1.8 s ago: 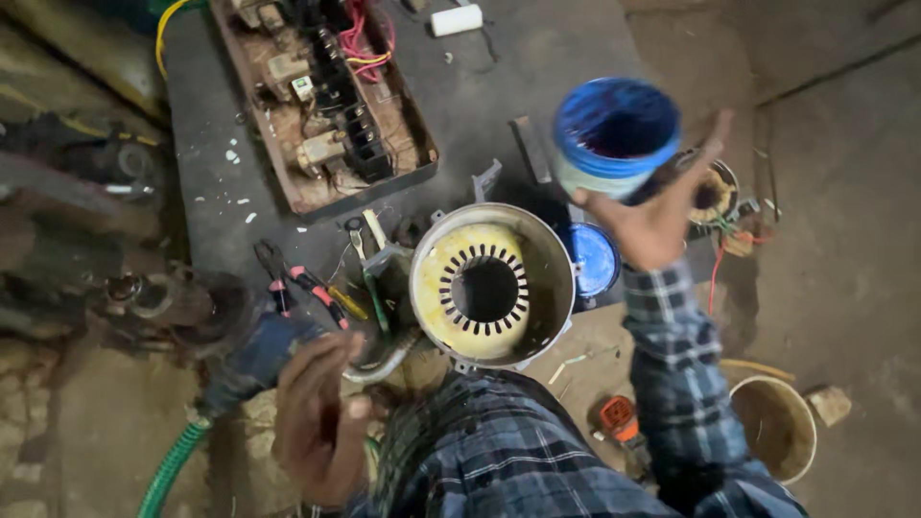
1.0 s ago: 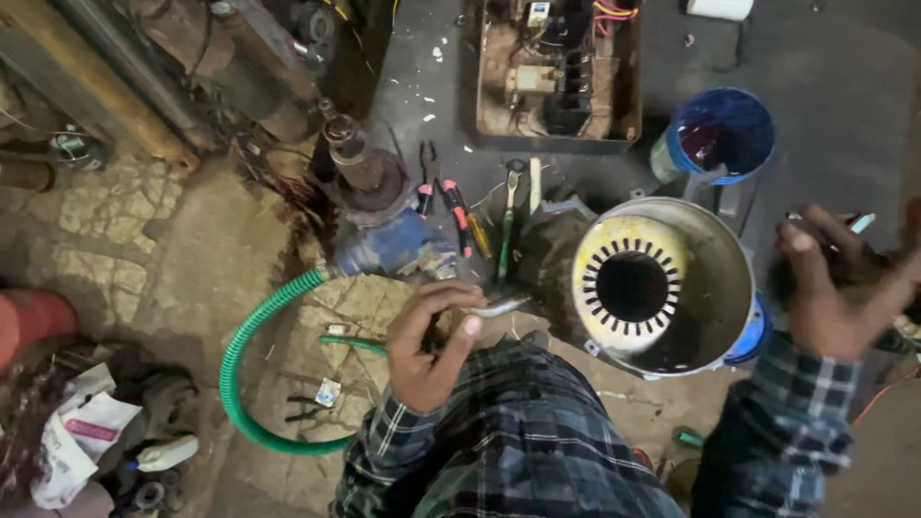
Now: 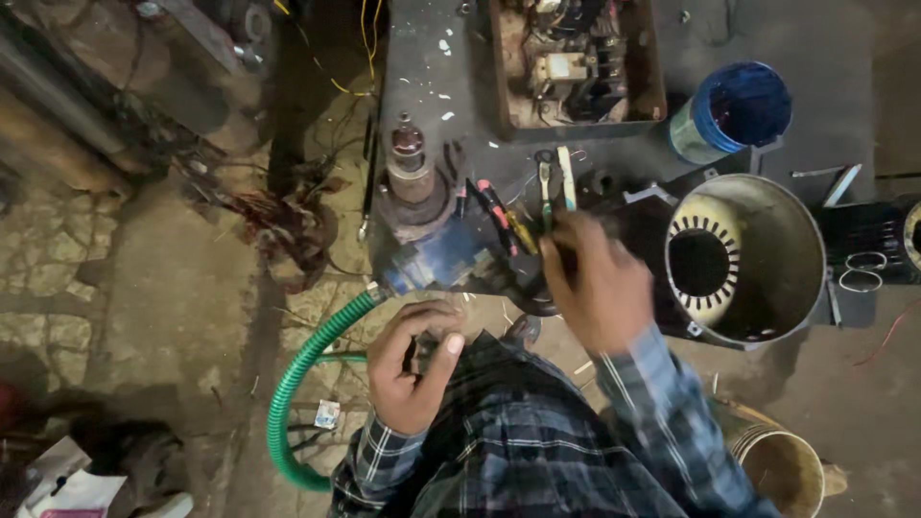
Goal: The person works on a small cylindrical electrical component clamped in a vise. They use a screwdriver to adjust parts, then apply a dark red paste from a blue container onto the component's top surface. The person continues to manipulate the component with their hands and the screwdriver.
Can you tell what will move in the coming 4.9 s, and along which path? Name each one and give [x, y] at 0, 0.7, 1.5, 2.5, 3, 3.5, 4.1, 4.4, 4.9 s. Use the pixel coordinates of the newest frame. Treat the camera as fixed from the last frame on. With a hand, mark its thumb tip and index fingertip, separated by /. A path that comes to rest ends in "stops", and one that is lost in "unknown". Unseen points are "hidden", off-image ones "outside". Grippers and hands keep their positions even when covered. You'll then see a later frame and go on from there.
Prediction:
left hand: [456, 336]/[448, 319] [396, 335]/[392, 320] [372, 334]/[369, 319] [369, 332]/[365, 316] [363, 331]/[359, 312] [372, 226]/[359, 176] [429, 228]/[407, 156] [447, 230]/[425, 158] [440, 243]/[421, 167]
right hand: [557, 258]/[576, 213] [570, 159]/[580, 128] [586, 139]/[607, 129] [466, 136]/[475, 125] [538, 194]/[573, 174] [561, 253]/[572, 232] [493, 257]/[504, 235] [472, 228]/[506, 176] [455, 211]/[476, 166]

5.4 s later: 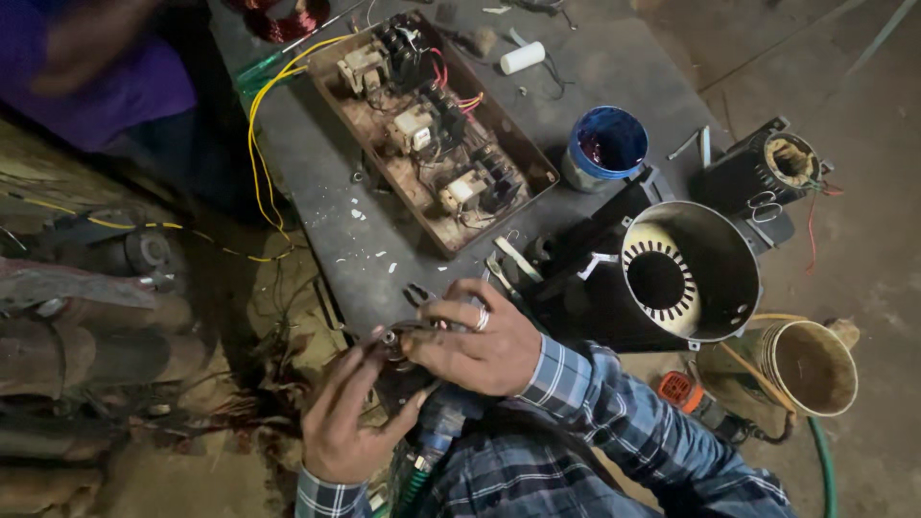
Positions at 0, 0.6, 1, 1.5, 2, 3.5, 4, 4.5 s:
left hand: [415, 390]/[377, 347] [414, 388]/[382, 346] [407, 391]/[363, 346] [409, 400]/[367, 349] [359, 340]/[357, 312] [368, 337]/[368, 344] [373, 335]/[362, 345] [371, 333]/[369, 348]
right hand: [423, 356]/[411, 344] [428, 368]/[416, 358] [409, 363]/[400, 344] [412, 366]/[405, 359] [421, 295]/[420, 239] [394, 328]/[339, 279] [402, 328]/[339, 262] [398, 322]/[365, 260]

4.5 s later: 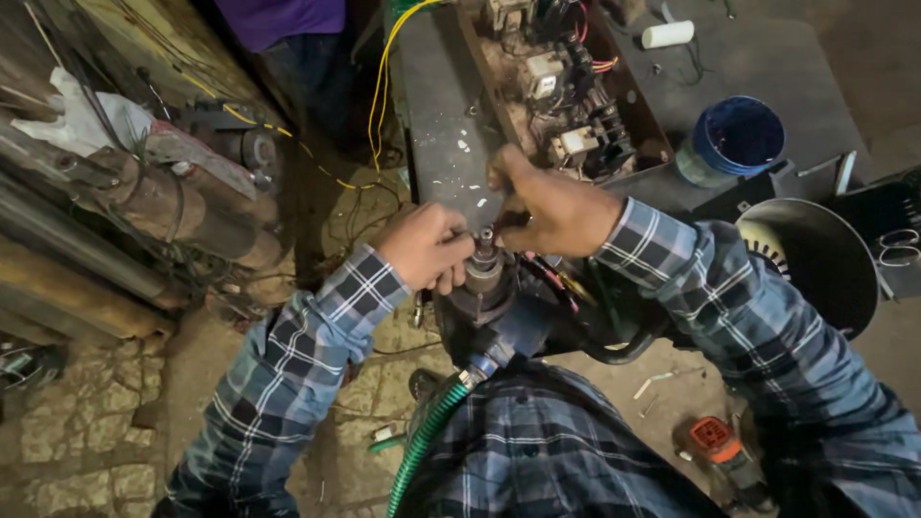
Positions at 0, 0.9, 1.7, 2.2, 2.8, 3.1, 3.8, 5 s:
yellow-handled screwdriver: hidden hidden [590, 283] [608, 269] [639, 246] [604, 228] [516, 227] [507, 225]
left hand: [471, 245]/[463, 259] [484, 246]/[465, 262] [472, 266]/[472, 248] [480, 279]/[480, 252] [498, 284]/[475, 215] [529, 299]/[472, 214] [518, 275]/[461, 218] [521, 272]/[460, 228]
right hand: [502, 241]/[493, 173] [508, 238]/[507, 179] [599, 220]/[624, 176] [599, 300]/[596, 269] [691, 227]/[741, 194] [688, 192]/[711, 136] [554, 178]/[557, 160] [535, 193]/[546, 169]

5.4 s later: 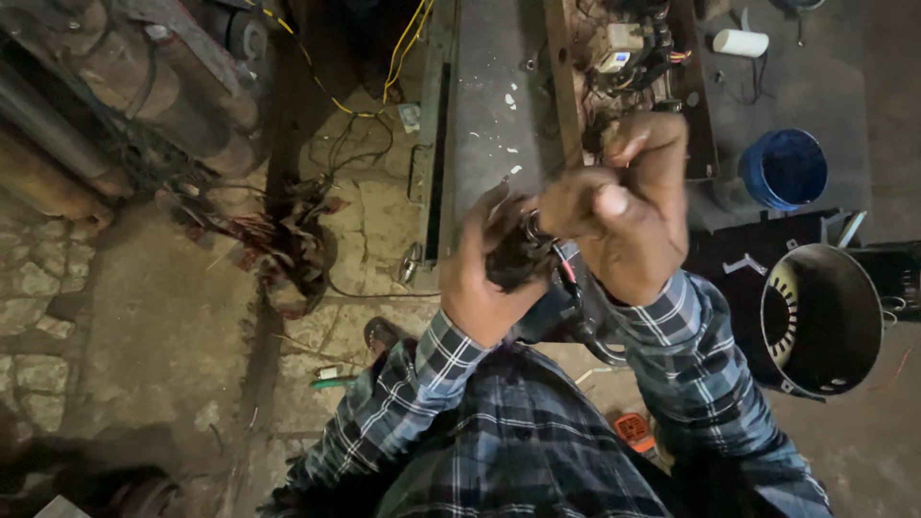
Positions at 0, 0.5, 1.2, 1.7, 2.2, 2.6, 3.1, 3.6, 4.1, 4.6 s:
left hand: [548, 265]/[498, 188] [549, 261]/[501, 199] [551, 265]/[497, 192] [549, 261]/[502, 209] [551, 258]/[500, 198] [546, 258]/[498, 198] [547, 260]/[496, 199] [550, 261]/[502, 192] [550, 267]/[500, 205] [546, 278]/[499, 223]
right hand: [610, 190]/[624, 163] [626, 182]/[634, 160] [604, 190]/[619, 159] [625, 178]/[637, 154] [613, 192]/[628, 164] [630, 182]/[645, 160] [610, 191]/[628, 163] [644, 177]/[668, 149] [640, 177]/[660, 152] [635, 165]/[657, 142]

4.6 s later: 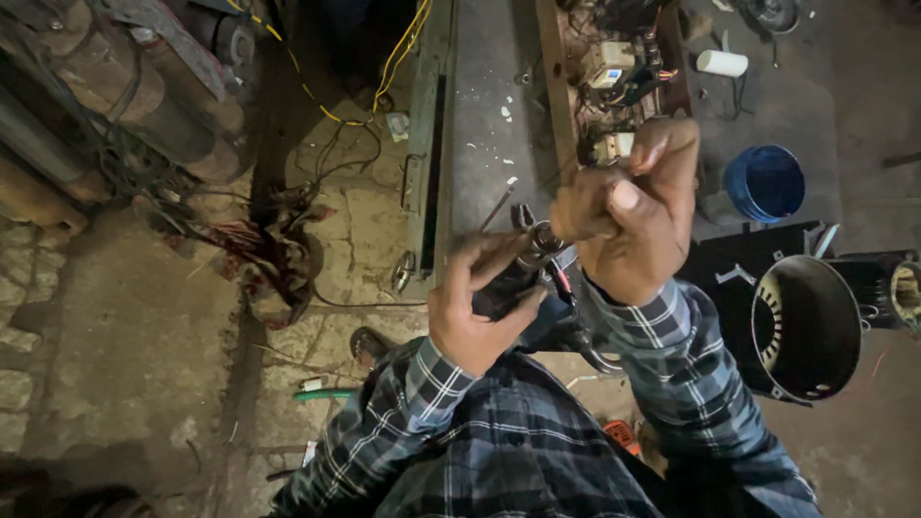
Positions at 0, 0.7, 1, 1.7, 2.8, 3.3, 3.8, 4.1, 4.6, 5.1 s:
yellow-handled screwdriver: hidden hidden hidden [609, 216] [607, 192] [610, 202] [615, 216] [615, 215] [632, 225] [632, 229]
left hand: [541, 289]/[497, 234] [545, 292]/[492, 201] [545, 292]/[498, 211] [540, 290]/[495, 226] [536, 294]/[500, 231] [534, 294]/[499, 231] [532, 294]/[495, 231] [531, 294]/[493, 233] [533, 292]/[486, 218] [537, 290]/[489, 219]
right hand: [633, 184]/[653, 163] [627, 179]/[646, 164] [625, 186]/[646, 168] [627, 174]/[656, 150] [646, 134]/[652, 129] [660, 154]/[674, 136] [687, 181]/[686, 158] [672, 177]/[677, 164] [665, 185]/[683, 169] [683, 191]/[687, 183]

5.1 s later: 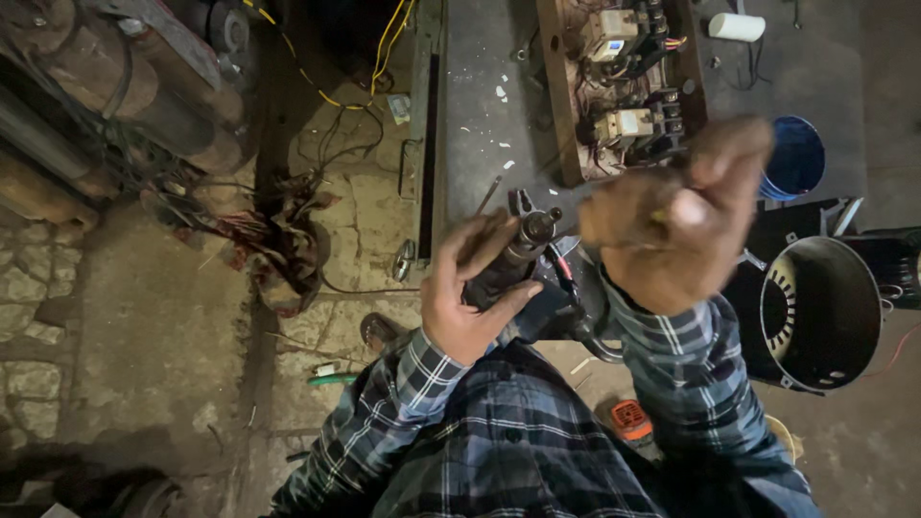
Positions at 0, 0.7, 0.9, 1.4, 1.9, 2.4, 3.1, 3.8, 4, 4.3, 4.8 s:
yellow-handled screwdriver: [630, 222] [632, 225] [628, 215] [634, 205] [621, 205] [620, 221] [632, 228] [621, 228] [620, 236] [618, 244] [632, 258]
left hand: [535, 285]/[480, 214] [533, 290]/[478, 227] [537, 293]/[475, 213] [544, 280]/[497, 188] [541, 278]/[492, 184] [540, 283]/[493, 185] [532, 287]/[483, 192] [533, 288]/[480, 205] [533, 288]/[482, 209] [538, 292]/[482, 215] [531, 317]/[490, 228]
right hand: [684, 178]/[689, 169] [707, 197]/[716, 179] [687, 202]/[704, 185] [724, 171]/[708, 169] [698, 153]/[680, 151] [696, 191]/[680, 191] [658, 233]/[701, 208] [631, 226]/[683, 203] [624, 235]/[680, 220] [627, 243]/[687, 232] [644, 262]/[713, 233]

